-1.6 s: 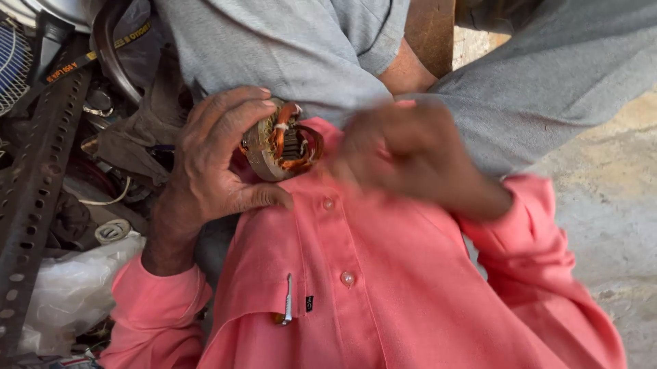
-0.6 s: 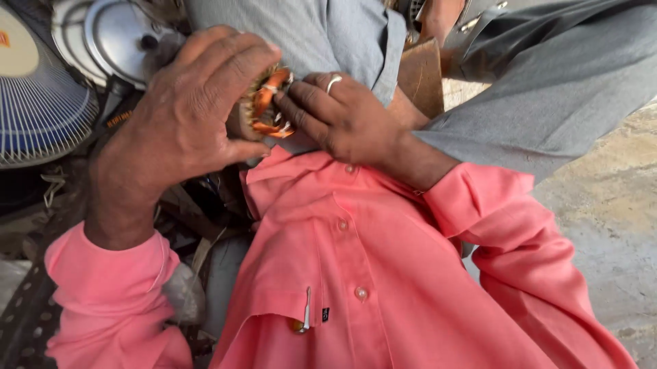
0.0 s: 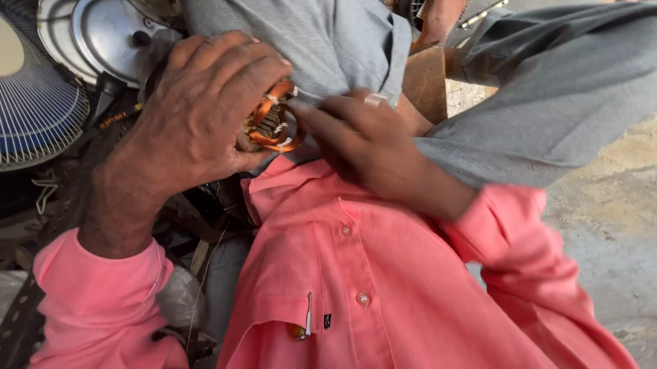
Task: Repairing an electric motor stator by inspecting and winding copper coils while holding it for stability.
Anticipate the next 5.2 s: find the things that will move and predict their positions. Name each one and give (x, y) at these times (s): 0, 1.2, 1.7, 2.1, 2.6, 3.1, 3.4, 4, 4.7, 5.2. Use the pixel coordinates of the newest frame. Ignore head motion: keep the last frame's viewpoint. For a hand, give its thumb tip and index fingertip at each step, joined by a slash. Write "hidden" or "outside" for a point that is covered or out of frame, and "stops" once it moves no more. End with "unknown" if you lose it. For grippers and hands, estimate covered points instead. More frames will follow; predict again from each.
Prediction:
motor stator with copper windings: (267, 116) (278, 119) (278, 117) (279, 115) (280, 116) (279, 113) (278, 113) (276, 58) (286, 47) (285, 25)
left hand: (283, 158)/(286, 63) (285, 141)/(283, 63) (288, 147)/(286, 60) (291, 153)/(287, 57) (288, 154)/(287, 60) (282, 149)/(289, 61) (286, 144)/(288, 66) (275, 74)/(267, 55) (262, 75)/(267, 74) (282, 99)/(281, 69)
right hand: (322, 141)/(302, 107) (295, 115)/(302, 103) (294, 117)/(299, 102) (297, 124)/(302, 109) (291, 111)/(293, 101) (292, 97)/(305, 92) (300, 98)/(305, 66) (304, 91)/(312, 13) (310, 104)/(283, 75) (313, 90)/(292, 57)

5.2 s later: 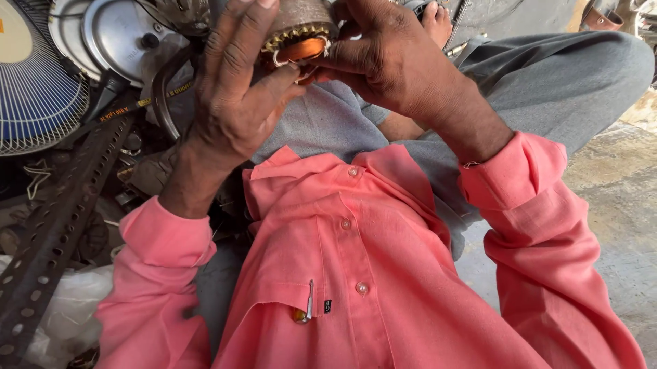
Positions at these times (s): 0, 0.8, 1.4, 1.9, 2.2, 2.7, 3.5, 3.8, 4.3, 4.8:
motor stator with copper windings: (298, 31) (290, 32) (278, 39) (278, 29) (313, 40) (334, 85) (327, 185) (316, 180) (315, 180) (312, 176)
left hand: (292, 96)/(293, 68) (292, 76)/(275, 55) (267, 72)/(259, 59) (282, 62)/(263, 45) (234, 98)/(224, 53) (325, 116)/(317, 95) (328, 214)/(324, 197) (310, 198)/(303, 175) (313, 201)/(309, 184) (308, 183)/(300, 176)
right hand: (320, 85)/(304, 54) (318, 72)/(292, 50) (300, 75)/(291, 56) (309, 57)/(306, 46) (338, 101)/(336, 81) (379, 108)/(357, 96) (342, 211)/(334, 186) (324, 211)/(324, 186) (332, 196)/(320, 182) (319, 192)/(322, 171)

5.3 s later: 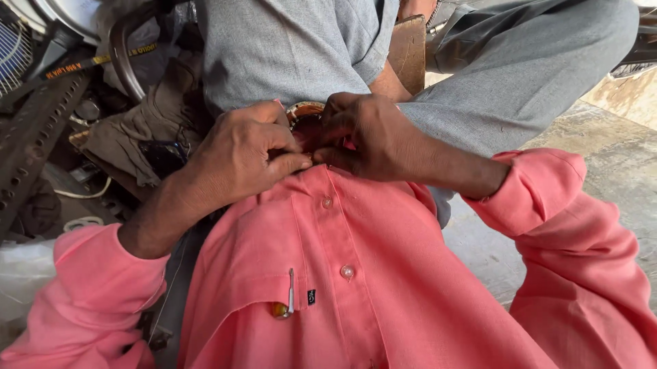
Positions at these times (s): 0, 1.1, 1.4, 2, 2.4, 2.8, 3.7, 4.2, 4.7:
motor stator with copper windings: (306, 128) (314, 128) (310, 133) (314, 128) (310, 135) (302, 93) outside stops
left hand: (310, 163)/(296, 151) (302, 166)/(300, 146) (304, 159)/(299, 144) (293, 163)/(305, 166) (296, 150)/(312, 98) (273, 92)/(303, 35) (260, 22)/outside (267, 29)/outside (267, 20)/outside
right hand: (322, 160)/(315, 142) (336, 168)/(325, 148) (327, 164)/(322, 144) (329, 167)/(315, 163) (336, 165)/(319, 160) (341, 141)/(317, 121) outside (287, 65)/(292, 33) (272, 41)/(285, 24)

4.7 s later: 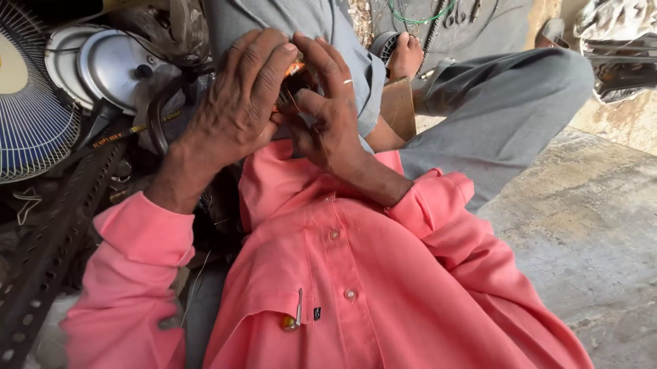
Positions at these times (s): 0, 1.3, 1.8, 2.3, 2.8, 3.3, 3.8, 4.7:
motor stator with copper windings: (294, 84) (301, 96) (369, 110) (378, 111) (396, 134) (349, 133) (352, 173) (350, 177)
left hand: (276, 101)/(291, 49) (294, 105)/(306, 42) (338, 103)/(334, 78) (357, 89)/(348, 89) (370, 160)/(385, 146) (344, 164)/(341, 145) (343, 201)/(342, 186) (349, 206)/(336, 192)
right hand: (281, 116)/(290, 104) (325, 86)/(329, 45) (372, 106)/(367, 60) (380, 106)/(405, 54) (397, 124)/(373, 81) (398, 132)/(393, 103) (368, 203)/(351, 190) (366, 209)/(346, 190)

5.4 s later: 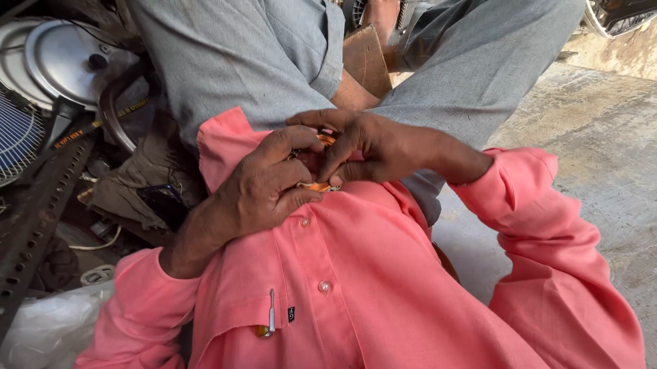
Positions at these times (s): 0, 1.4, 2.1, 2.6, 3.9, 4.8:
motor stator with copper windings: (318, 159) (310, 155) (307, 159) (305, 158) (324, 92) (342, 77)
left hand: (322, 201)/(307, 183) (301, 190)/(298, 179) (289, 190)/(293, 175) (297, 190)/(289, 181) (311, 114)/(310, 98) (347, 120)/(320, 84)
right hand: (332, 189)/(321, 186) (313, 199)/(315, 190) (311, 198)/(311, 191) (309, 195)/(317, 187) (350, 112)/(337, 101) (349, 114)/(349, 108)

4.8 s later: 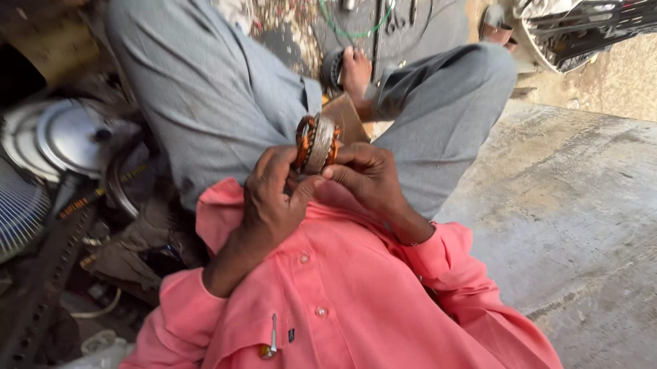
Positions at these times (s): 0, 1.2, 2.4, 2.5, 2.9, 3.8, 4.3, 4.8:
motor stator with copper windings: (317, 145) (320, 198) (298, 178) (272, 170) (269, 186) (232, 180) stops
left hand: (323, 177)/(300, 153) (295, 192)/(288, 180) (320, 243)/(275, 141) (287, 214)/(258, 129) (198, 159)/(273, 132) (222, 172)/(205, 168) (222, 166)/(207, 184) (226, 187)/(205, 173)
right hand: (327, 170)/(327, 166) (310, 210)/(296, 172) (312, 169)/(300, 135) (303, 169)/(290, 131) (293, 186)/(291, 152) (242, 175)/(241, 163) (235, 178)/(232, 168) (241, 178)/(235, 160)

